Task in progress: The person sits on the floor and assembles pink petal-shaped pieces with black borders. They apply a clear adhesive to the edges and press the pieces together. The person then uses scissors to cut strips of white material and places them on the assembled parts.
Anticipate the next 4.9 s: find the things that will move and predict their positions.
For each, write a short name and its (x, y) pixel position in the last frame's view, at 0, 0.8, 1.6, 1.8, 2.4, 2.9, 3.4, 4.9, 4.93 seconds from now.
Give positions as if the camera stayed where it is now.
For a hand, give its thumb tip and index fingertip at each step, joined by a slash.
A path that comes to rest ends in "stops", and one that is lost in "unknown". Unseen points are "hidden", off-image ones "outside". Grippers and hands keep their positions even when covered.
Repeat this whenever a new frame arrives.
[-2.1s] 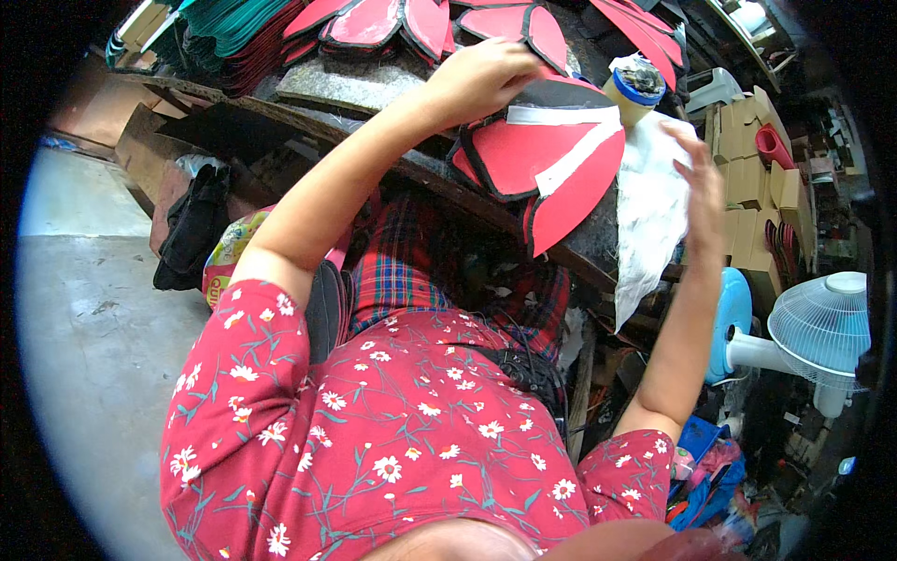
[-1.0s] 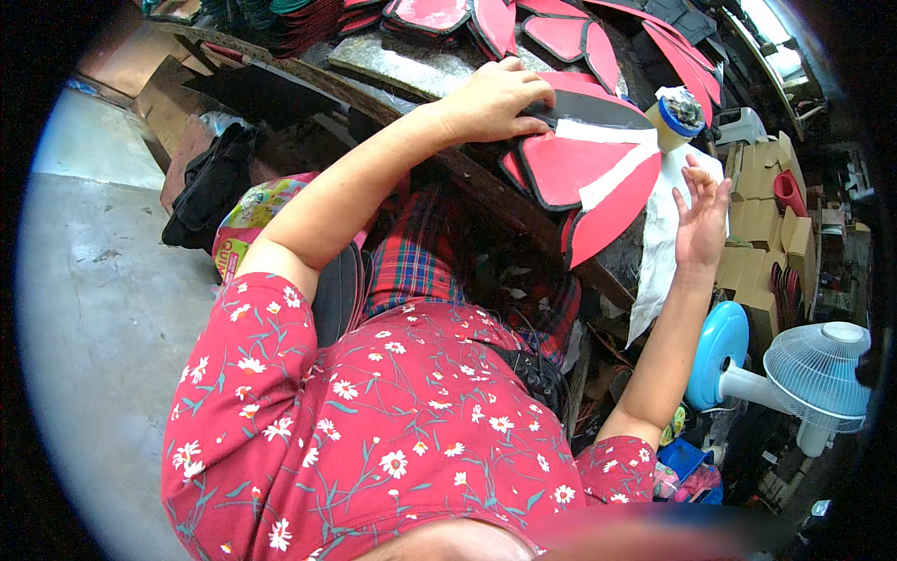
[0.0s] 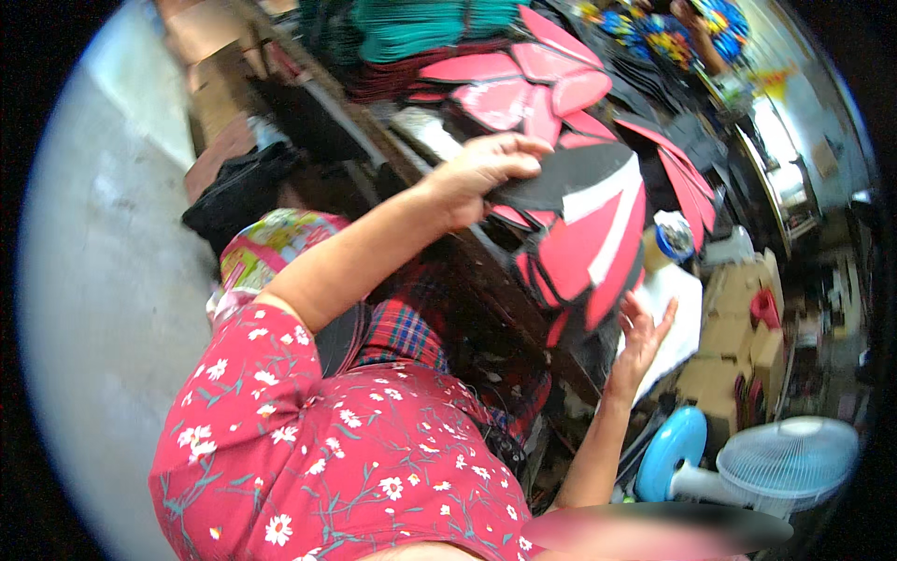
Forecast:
pink and black petal panel with white strips: (586, 217) (455, 161) (420, 170) (459, 241) (301, 257) (297, 267) (290, 248) stops
pink panel with one black petal: (540, 273) (540, 273) (540, 273) (540, 273) (540, 273) (540, 273) (578, 256) stops
left hand: (536, 166)/(547, 153) (354, 136)/(371, 87) (344, 170)/(355, 115) (416, 222)/(443, 174) (261, 236)/(278, 219) (267, 223)/(269, 214) (526, 226)/(539, 208) (560, 213)/(564, 195) (559, 213)/(563, 194)
right hand: (644, 316)/(672, 299) (578, 319)/(635, 291) (554, 304)/(598, 254) (566, 302)/(611, 247) (571, 291)/(610, 244) (558, 306)/(608, 248) (557, 314)/(578, 264) (560, 254)/(552, 232) (568, 253)/(558, 230)

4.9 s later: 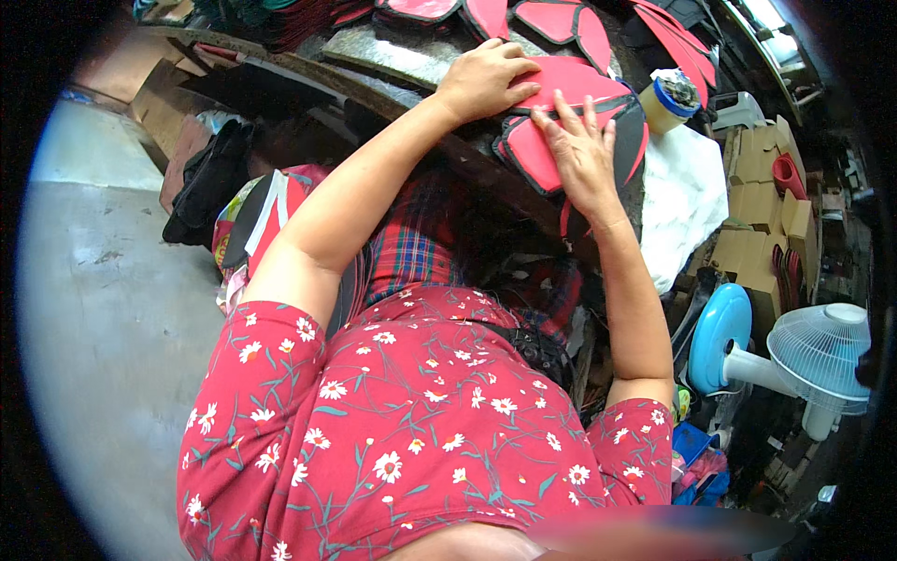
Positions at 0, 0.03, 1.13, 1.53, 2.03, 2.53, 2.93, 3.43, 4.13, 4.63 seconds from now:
pink panel with one black petal: (572, 123) (572, 123) (572, 123) (572, 123) (572, 123) (572, 123) (572, 123) (573, 126) outside outside
left hand: (538, 87)/(537, 67) (537, 87)/(536, 67) (532, 83)/(530, 67) (532, 84)/(530, 67) (533, 84)/(531, 68) (535, 87)/(531, 70) (536, 87)/(533, 69) (539, 88)/(535, 69) outside outside
right hand: (548, 130)/(535, 110) (558, 127)/(541, 105) (604, 175)/(587, 151) (633, 134)/(610, 109) (666, 146)/(623, 112) (647, 141)/(618, 118) (540, 142)/(559, 110) (615, 158)/(604, 145) (625, 198)/(664, 166) (627, 199)/(661, 167)

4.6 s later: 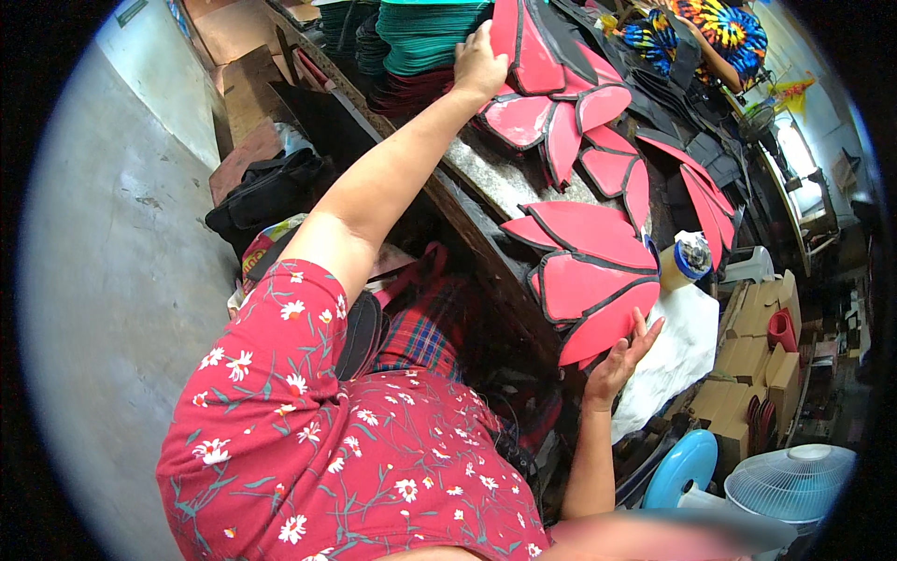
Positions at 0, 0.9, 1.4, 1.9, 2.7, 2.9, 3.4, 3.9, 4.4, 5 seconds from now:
pink panel with one black petal: (540, 49) (528, 82) stops
stack of pink petal panels with black borders: (589, 278) (589, 278) (589, 278) (589, 278) (579, 268) (583, 276) (582, 270) (582, 280) (543, 267) (575, 300)
left hand: (507, 54)/(491, 20) (693, 262)/(697, 215) (699, 239)/(687, 203) (660, 234)/(668, 210) (559, 234)/(563, 200) (572, 244)/(579, 208) (571, 241)/(579, 201) (575, 253)/(572, 213) (542, 236)/(541, 209) (572, 261)/(568, 229)
right hand: (624, 342)/(661, 318) (695, 299)/(715, 274) (659, 259)/(676, 244) (735, 298)/(727, 284) (637, 283)/(669, 268) (625, 277)/(662, 264) (635, 235)/(667, 208) (641, 266)/(672, 247) (635, 254)/(668, 237) (629, 308)/(688, 279)

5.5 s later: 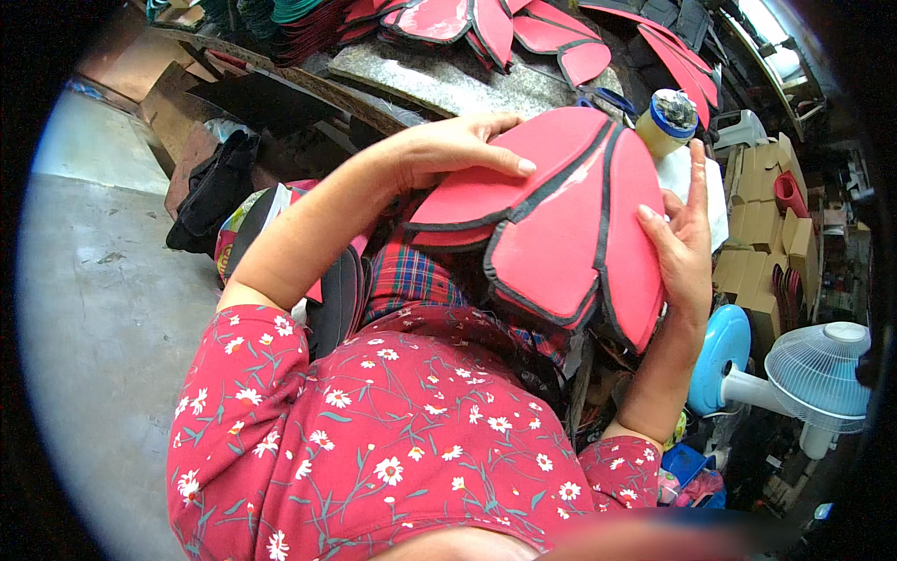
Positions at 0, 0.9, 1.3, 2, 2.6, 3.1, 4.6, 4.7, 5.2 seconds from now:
stack of pink petal panels with black borders: (561, 224) (493, 240) (443, 222) (521, 104) (588, 106) (553, 154) (558, 155) stops
blue-handled scissors: (605, 101) (543, 110) (601, 158) hidden hidden hidden (636, 150) stops
left hand: (531, 176)/(534, 151) (453, 207)/(472, 170) (379, 198)/(407, 145) (462, 125)/(467, 52) (542, 78)/(537, 38) (521, 105)/(529, 80) (529, 98)/(537, 82) (527, 97)/(536, 82) (521, 96)/(530, 77)
right hand: (636, 209)/(688, 146) (546, 128)/(589, 65) (611, 190)/(623, 132) (660, 135)/(669, 92) (638, 158)/(708, 134) (636, 178)/(647, 151) (506, 158)/(523, 122) (512, 164)/(521, 131) (501, 157)/(510, 125)

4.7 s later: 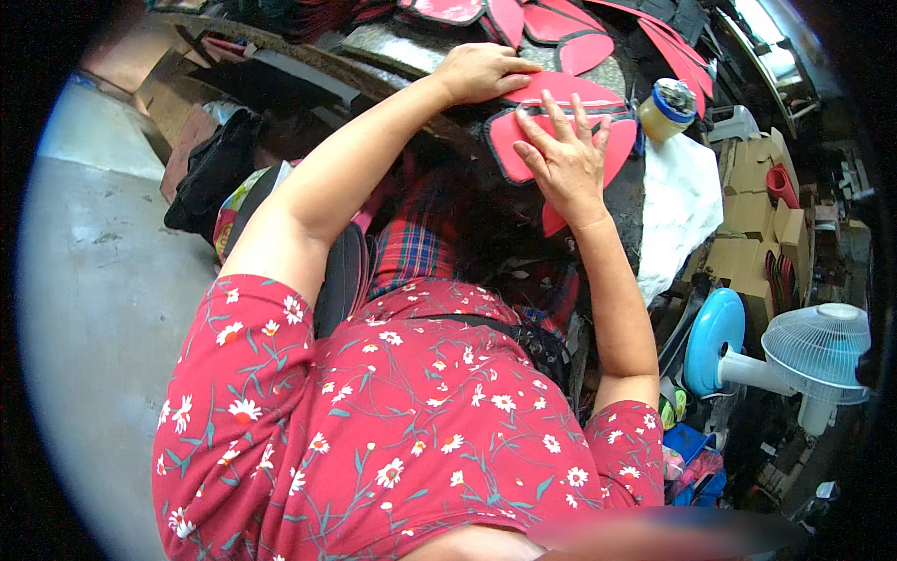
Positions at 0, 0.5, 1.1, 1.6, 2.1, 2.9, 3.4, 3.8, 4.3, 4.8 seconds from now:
stack of pink petal panels with black borders: (561, 133) (561, 132) (540, 127) stops
pink petal panel with black borders: hidden hidden hidden hidden hidden (536, 123) (538, 121) (540, 123) (551, 95) outside
blue jar lid: (674, 98) (674, 98) (679, 104) (678, 85) (673, 104) (639, 92) stops
left hand: (529, 82)/(537, 69) (523, 80)/(532, 63) (660, 122)/(679, 80) (678, 96)/(656, 72) (685, 113)/(672, 75) (495, 178)/(513, 140) (495, 174)/(510, 141) (500, 171)/(508, 141) (512, 108)/(517, 93) outside
right hand: (516, 145)/(524, 114) (505, 138)/(513, 107) (690, 159)/(705, 134) (643, 139)/(667, 105) (680, 134)/(689, 133) (588, 117)/(615, 108) (588, 137)/(572, 119) (570, 152)/(572, 126) (666, 189)/(643, 147) (621, 153)/(661, 114)

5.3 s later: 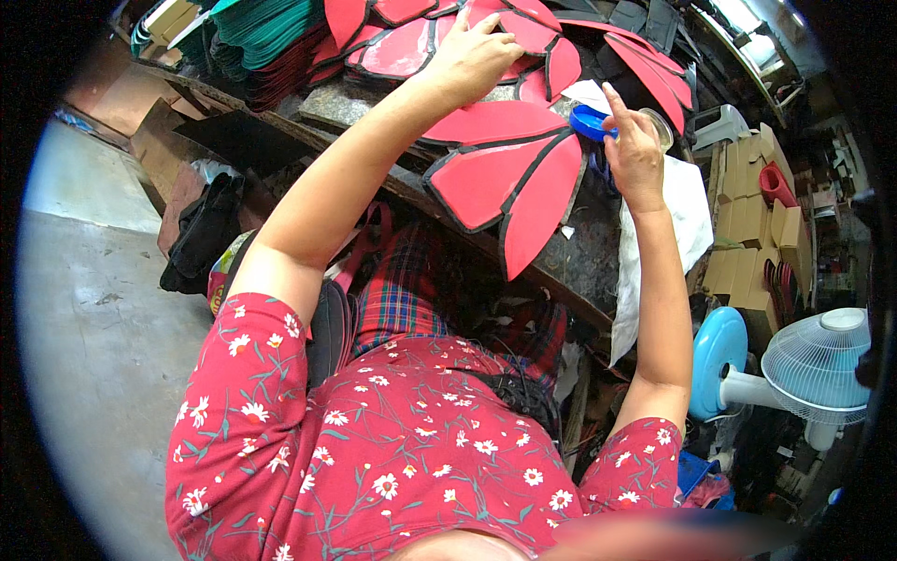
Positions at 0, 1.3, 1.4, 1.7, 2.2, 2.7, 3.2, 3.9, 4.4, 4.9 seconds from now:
pink petal panel with black borders: (516, 35) (511, 55) stops
blue jar lid: (593, 123) (589, 248) stops
left hand: (502, 68)/(503, 52) (228, 62)/(220, 45) (223, 64)/(214, 49) (231, 65)/(222, 49) (242, 56)/(228, 40) (438, 140)/(442, 120) (447, 144)/(439, 121) (453, 143)/(442, 119) (447, 141)/(440, 119) (447, 138)/(438, 117)
right hand: (611, 133)/(609, 84) (595, 262)/(611, 229) (599, 259)/(616, 226) (661, 183)/(676, 153) (621, 115)/(661, 109) (669, 108)/(669, 119) (545, 154)/(572, 120) (508, 180)/(517, 127) (563, 134)/(544, 121) (653, 101)/(666, 123)

